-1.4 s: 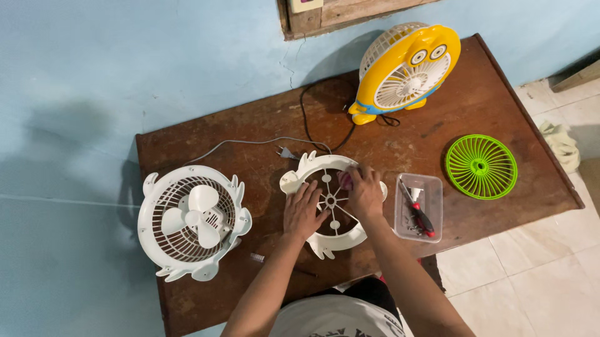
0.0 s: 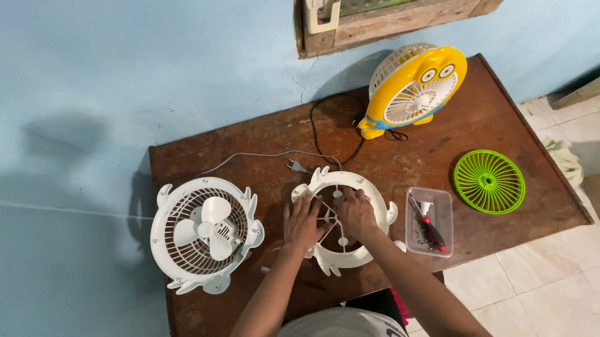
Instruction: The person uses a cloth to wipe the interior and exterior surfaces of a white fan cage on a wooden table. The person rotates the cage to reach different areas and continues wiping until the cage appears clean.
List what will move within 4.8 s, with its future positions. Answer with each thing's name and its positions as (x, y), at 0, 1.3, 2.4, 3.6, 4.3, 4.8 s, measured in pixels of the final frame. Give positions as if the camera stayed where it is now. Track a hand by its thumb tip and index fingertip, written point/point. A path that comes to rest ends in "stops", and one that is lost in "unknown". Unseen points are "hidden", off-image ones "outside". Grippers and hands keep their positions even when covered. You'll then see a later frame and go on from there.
white spoked fan cage: (339, 218) (342, 217) (349, 234) (337, 236) stops
pink and red cloth: (345, 197) (364, 238) (353, 275) (343, 255) (336, 236) (336, 237)
left hand: (332, 224)/(319, 194) (328, 223)/(319, 197) (363, 281)/(354, 257) (344, 281)/(351, 263) (328, 243)/(336, 227) (325, 253)/(328, 240)
right hand: (340, 210)/(339, 202) (356, 267)/(346, 260) (352, 288)/(355, 261) (363, 281)/(358, 262) (358, 278)/(352, 259) (359, 280)/(355, 250)

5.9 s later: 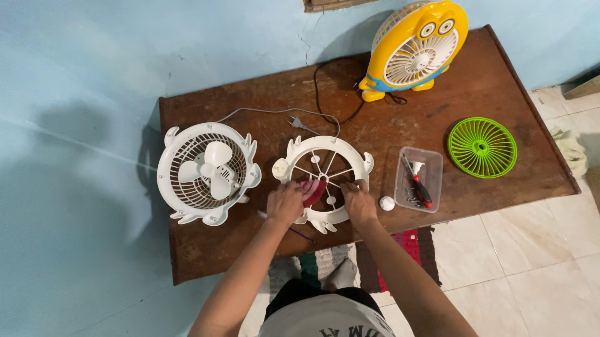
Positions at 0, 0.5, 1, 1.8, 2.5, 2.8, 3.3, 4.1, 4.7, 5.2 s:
pink and red cloth: (311, 192) (321, 187) (330, 170) (319, 187) (318, 196) (324, 168) (318, 201) (325, 188) (304, 195) (349, 216)
left hand: (300, 200)/(298, 196) (306, 199)/(310, 186) (315, 192)/(326, 166) (309, 203)/(318, 192) (302, 209)/(313, 196) (312, 191)/(321, 170) (303, 206)/(308, 203) (315, 202)/(325, 191) (297, 216)/(296, 202) (295, 220)/(289, 207)
right hand: (349, 196)/(344, 187) (350, 196)/(346, 190) (348, 196)/(345, 190) (349, 197)/(346, 190) (350, 195)/(346, 188) (334, 199)/(336, 180) (336, 202)/(337, 179) (345, 203)/(337, 184) (340, 207)/(336, 181) (341, 219)/(339, 202)

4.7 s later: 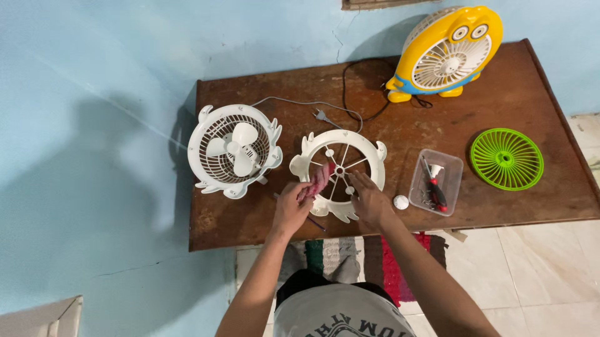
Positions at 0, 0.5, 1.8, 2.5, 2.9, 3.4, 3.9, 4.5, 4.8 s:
white spoked fan cage: (339, 171) (337, 171) (340, 182) (363, 194) (363, 200) (359, 205) (356, 212) (337, 207) (319, 213)
pink and red cloth: (319, 180) (359, 202) (339, 192) (388, 175) (397, 180) (394, 175) (379, 185) (354, 186) (336, 198)
left hand: (310, 198)/(310, 185) (307, 204)/(303, 192) (322, 166)/(328, 154) (346, 183)/(347, 168) (339, 191)/(341, 175) (338, 198)/(340, 181) (336, 204)/(337, 190) (312, 200)/(315, 185) (294, 208)/(298, 192)
right hand: (352, 197)/(351, 172) (351, 205)/(351, 188) (338, 202)/(330, 187) (385, 186)/(380, 163) (391, 190)/(391, 169) (391, 192)/(391, 164) (382, 191)/(380, 172) (354, 194)/(355, 176) (337, 204)/(337, 190)

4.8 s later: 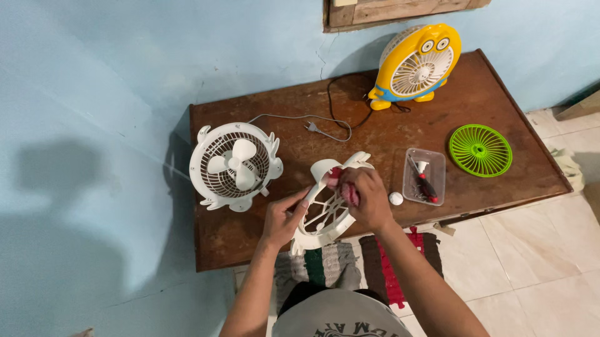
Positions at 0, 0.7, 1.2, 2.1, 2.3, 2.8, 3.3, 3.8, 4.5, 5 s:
white spoked fan cage: (330, 205) (309, 217) (329, 213) (417, 182) (405, 186) (393, 184) (393, 187) (414, 187) (424, 186) (432, 193)
pink and red cloth: (346, 187) (351, 199) (359, 192) (443, 157) (425, 169) (418, 166) (419, 171) (440, 168) (475, 153) (470, 177)
left hand: (307, 203)/(308, 188) (270, 215)/(278, 199) (300, 215)/(302, 197) (388, 196)/(380, 179) (379, 198)/(371, 181) (366, 200)/(358, 184) (365, 204)/(357, 187) (387, 204)/(378, 185) (397, 210)/(389, 192) (406, 211)/(397, 193)
right hand: (346, 194)/(346, 179) (352, 206)/(352, 188) (359, 202)/(359, 182) (442, 173)/(446, 148) (430, 178)/(428, 159) (422, 177)/(417, 160) (424, 182)/(419, 163) (442, 183)/(441, 162) (476, 163)/(475, 144) (455, 176)/(470, 165)

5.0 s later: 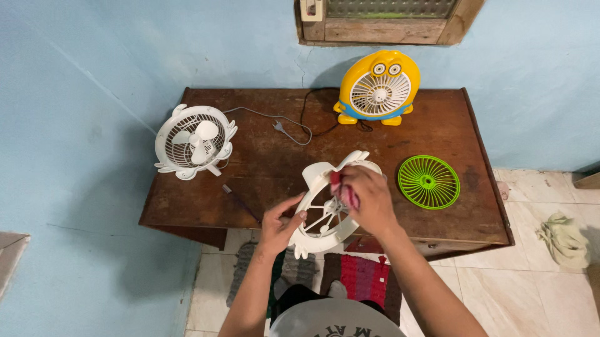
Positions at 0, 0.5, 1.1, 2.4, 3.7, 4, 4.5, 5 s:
white spoked fan cage: (332, 205) (326, 207) (320, 198) (274, 164) (260, 186) (262, 199) (272, 200) (313, 201)
pink and red cloth: (344, 192) (355, 185) (351, 181) (244, 184) (243, 190) (256, 181) (268, 192) (333, 164)
left hand: (302, 214)/(301, 196) (298, 215)/(298, 197) (291, 204)/(293, 187) (233, 176)/(239, 162) (222, 184)/(234, 173) (235, 194)/(245, 183) (233, 194)/(243, 184) (279, 193)/(288, 182)
right hand: (335, 189)/(343, 179) (358, 195)/(353, 175) (353, 189)/(347, 169) (246, 201)/(236, 184) (241, 200)/(237, 187) (254, 192)/(252, 179) (271, 204)/(278, 180) (330, 175)/(341, 151)

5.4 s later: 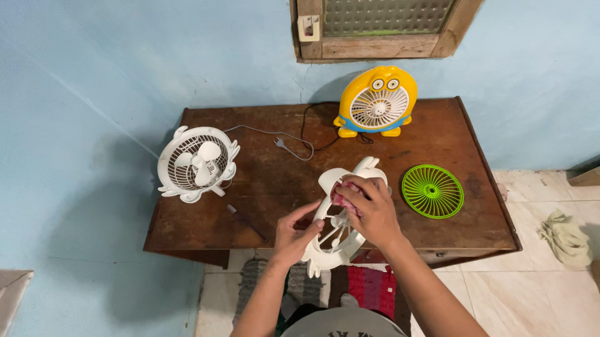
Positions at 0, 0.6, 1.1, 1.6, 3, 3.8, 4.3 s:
white spoked fan cage: (341, 217) (356, 216) (373, 228) (376, 231) (346, 216) (434, 212) (481, 224)
pink and red cloth: (346, 196) (396, 183) (411, 194) (409, 200) (376, 184) (478, 172) (518, 181)
left hand: (321, 223)/(319, 203) (334, 227)/(330, 207) (349, 247)/(348, 224) (353, 251)/(353, 230) (324, 229)/(323, 210) (412, 230)/(408, 209) (465, 237)/(458, 215)
right hand: (349, 209)/(340, 190) (394, 190)/(406, 174) (409, 201)/(408, 185) (410, 209)/(406, 191) (375, 192)/(369, 171) (474, 183)/(468, 167) (507, 199)/(505, 186)

